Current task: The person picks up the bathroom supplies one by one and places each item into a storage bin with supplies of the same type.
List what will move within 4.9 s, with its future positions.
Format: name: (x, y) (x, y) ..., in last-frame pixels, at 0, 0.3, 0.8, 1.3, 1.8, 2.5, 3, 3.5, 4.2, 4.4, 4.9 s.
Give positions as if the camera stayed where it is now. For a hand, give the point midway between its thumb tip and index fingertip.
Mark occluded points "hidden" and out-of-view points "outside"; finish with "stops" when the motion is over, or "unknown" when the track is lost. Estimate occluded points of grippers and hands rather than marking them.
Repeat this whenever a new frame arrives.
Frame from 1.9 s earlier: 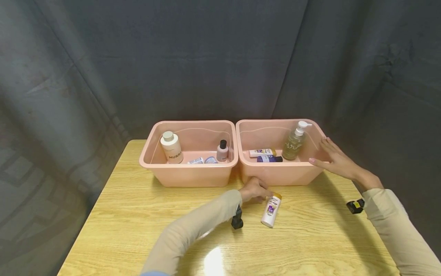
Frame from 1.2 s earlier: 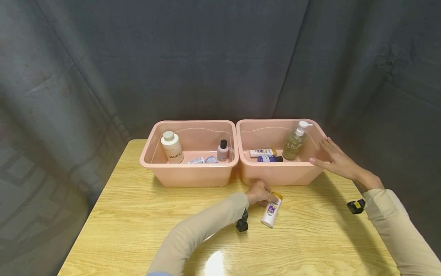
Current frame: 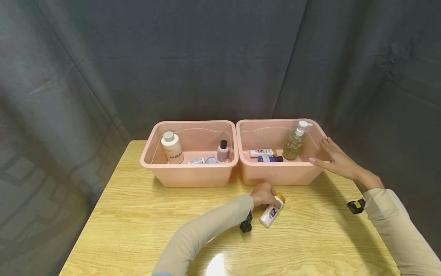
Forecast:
small white shampoo bottle with gold cap: (272, 211) (273, 209) (275, 208) (278, 208) (280, 206) (280, 201) (282, 196) (284, 191) (286, 174) (287, 168) (284, 158)
left hand: (282, 205) (282, 202) (285, 201) (290, 201) (292, 198) (293, 194) (295, 189) (296, 181) (295, 163) (295, 157) (290, 143)

